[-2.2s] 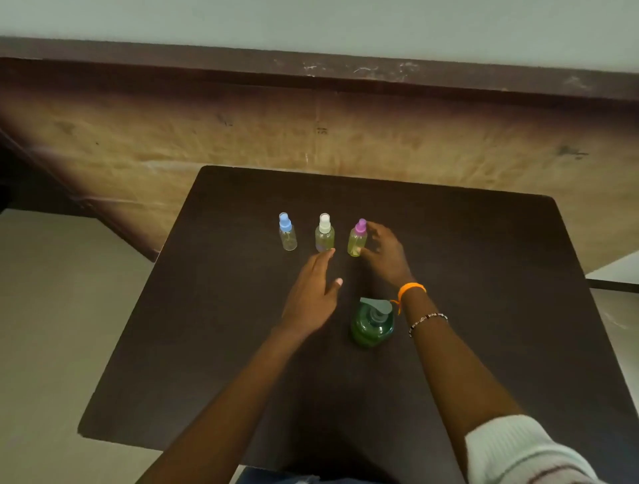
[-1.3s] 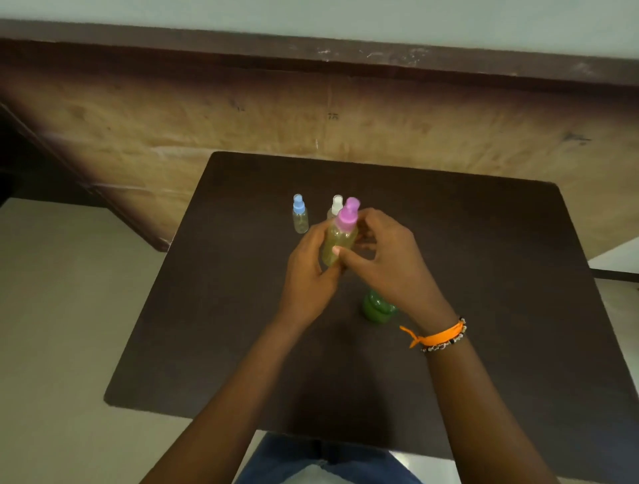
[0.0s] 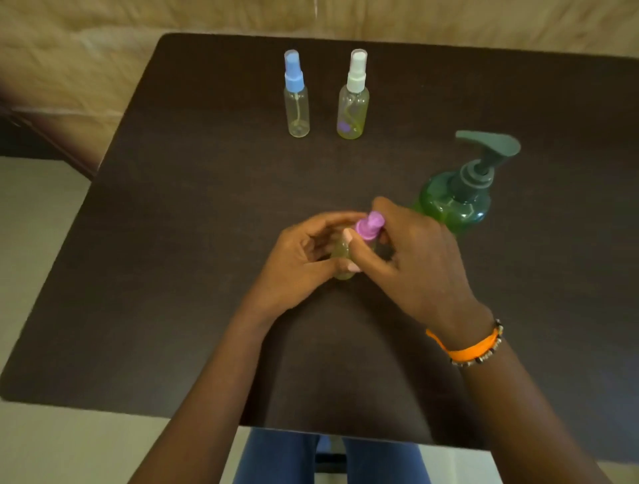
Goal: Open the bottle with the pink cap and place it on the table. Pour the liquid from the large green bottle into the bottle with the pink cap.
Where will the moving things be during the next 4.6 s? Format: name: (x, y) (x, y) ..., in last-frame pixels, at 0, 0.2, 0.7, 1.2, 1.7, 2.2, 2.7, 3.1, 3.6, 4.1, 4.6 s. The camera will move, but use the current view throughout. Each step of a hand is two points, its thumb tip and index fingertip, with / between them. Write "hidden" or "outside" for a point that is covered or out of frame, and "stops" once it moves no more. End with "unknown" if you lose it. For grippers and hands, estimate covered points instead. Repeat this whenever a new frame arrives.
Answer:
small clear plastic bottle: (345, 258) (336, 249) (344, 249) (358, 273) (369, 286) (378, 283) (393, 289) (381, 276) (384, 280) (402, 280) (416, 238)
pink spray cap with tube: (370, 226) (363, 226) (394, 259) (436, 341) (537, 431) (571, 367) (562, 383) stops
large green pump bottle: (457, 197) (457, 197) (457, 197) (457, 197) (457, 197) (457, 197) (457, 197) (445, 214) (459, 256) (486, 317) (464, 313)
left hand: (363, 265)/(363, 218) (359, 257)/(337, 232) (371, 268)/(364, 222) (393, 311)/(385, 258) (392, 322)/(396, 280) (399, 301)/(395, 277) (418, 305)/(411, 281) (401, 291)/(398, 269) (406, 292)/(404, 272) (429, 297)/(428, 277) (454, 274)/(445, 229)
right hand: (348, 226)/(380, 236) (338, 214)/(372, 234) (362, 243)/(395, 237) (400, 294)/(398, 280) (466, 311)/(469, 303) (535, 306)/(547, 312) (506, 298)/(546, 302) (414, 226)/(475, 169) (426, 261)/(482, 205) (510, 292)/(591, 248) (544, 290)/(537, 222)

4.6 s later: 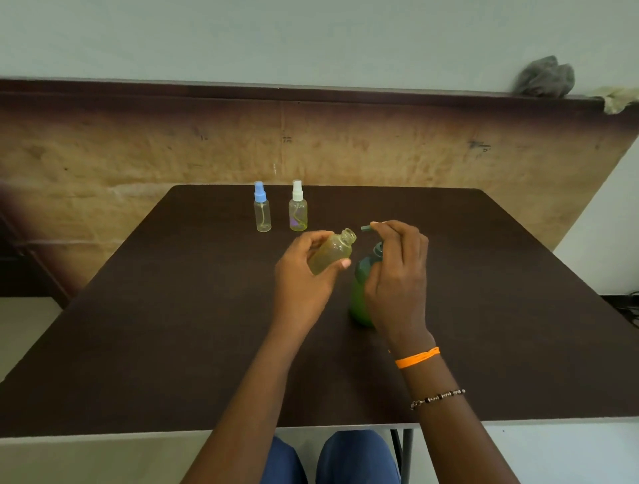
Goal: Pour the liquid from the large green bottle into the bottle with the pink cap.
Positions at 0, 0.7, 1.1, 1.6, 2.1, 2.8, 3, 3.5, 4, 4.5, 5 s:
small clear plastic bottle: (330, 252) (344, 245) (342, 244) (343, 242) (338, 243) stops
left hand: (349, 259)/(337, 233) (359, 255)/(351, 223) (357, 257)/(350, 222) (357, 255)/(351, 220) (345, 262)/(336, 226) (337, 264)/(336, 224) (339, 265)/(336, 225) (340, 266)/(333, 223) (341, 261)/(328, 222) (343, 262)/(326, 229) (342, 261)/(327, 231)
right hand: (391, 255)/(378, 223) (384, 246)/(376, 229) (384, 250)/(374, 237) (386, 249)/(374, 236) (393, 247)/(375, 234) (394, 242)/(376, 234) (383, 250)/(375, 239) (378, 248)/(375, 240) (380, 249)/(376, 235) (391, 240)/(377, 233) (396, 237)/(378, 232)

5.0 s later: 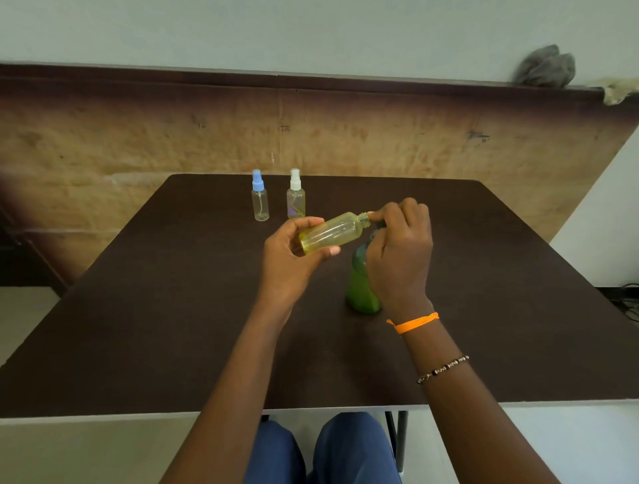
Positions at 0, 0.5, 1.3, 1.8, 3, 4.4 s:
right hand: (392, 225)/(375, 220) (395, 221)/(377, 220) (392, 226)/(375, 226) (393, 227)/(376, 226) (373, 221)/(376, 223) (371, 230)/(374, 221)

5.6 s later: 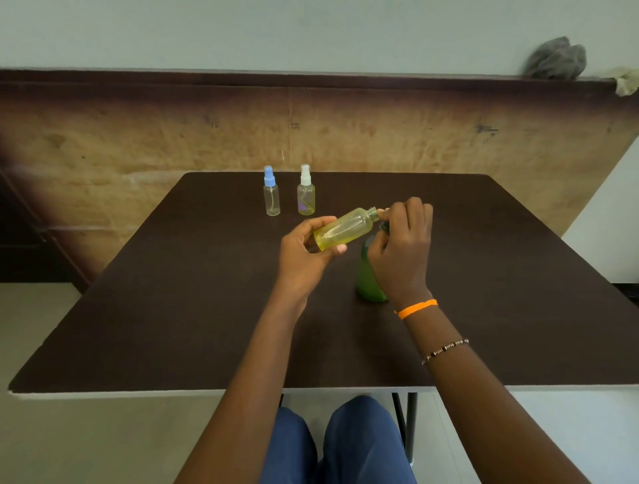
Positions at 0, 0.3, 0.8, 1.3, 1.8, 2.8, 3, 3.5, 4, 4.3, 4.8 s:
right hand: (395, 227)/(384, 221) (385, 217)/(384, 214) (393, 215)/(386, 213) (384, 215)/(383, 211) (388, 217)/(384, 212) (395, 214)/(386, 212) (400, 223)/(385, 218) (401, 219)/(385, 220) (390, 224)/(384, 221) (388, 216)/(384, 212) (382, 214)/(384, 213)

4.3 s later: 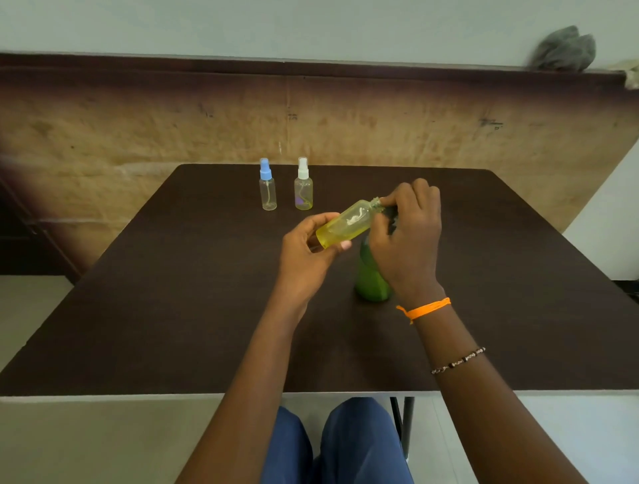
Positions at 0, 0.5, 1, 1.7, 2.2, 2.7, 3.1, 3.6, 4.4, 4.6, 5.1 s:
right hand: (389, 214)/(384, 209) (383, 211)/(385, 210) (381, 218)/(383, 210) (379, 221)/(383, 208) (381, 217)/(384, 209) (377, 216)/(383, 209) (379, 219)/(383, 210) (380, 223)/(384, 219) (378, 220)/(387, 215) (375, 222)/(386, 216) (377, 213)/(386, 217)

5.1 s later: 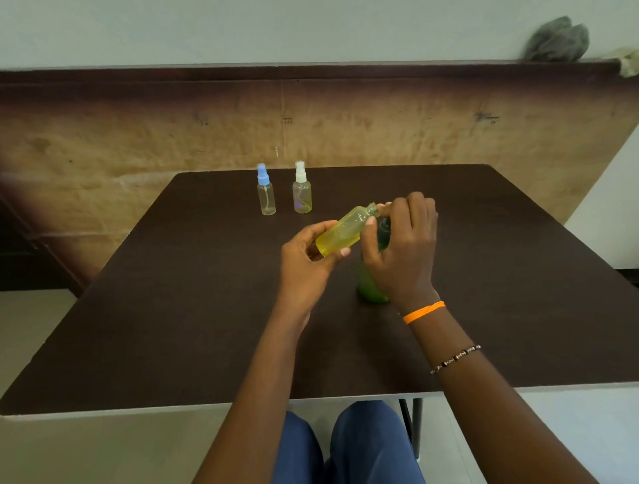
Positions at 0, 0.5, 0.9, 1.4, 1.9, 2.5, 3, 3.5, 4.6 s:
right hand: (376, 214)/(385, 218) (378, 217)/(384, 218) (380, 226)/(386, 226) (387, 222)/(385, 219) (384, 225)/(382, 219) (377, 217)/(384, 213) (382, 205)/(387, 214) (381, 204)/(387, 213) (375, 216)/(387, 216)

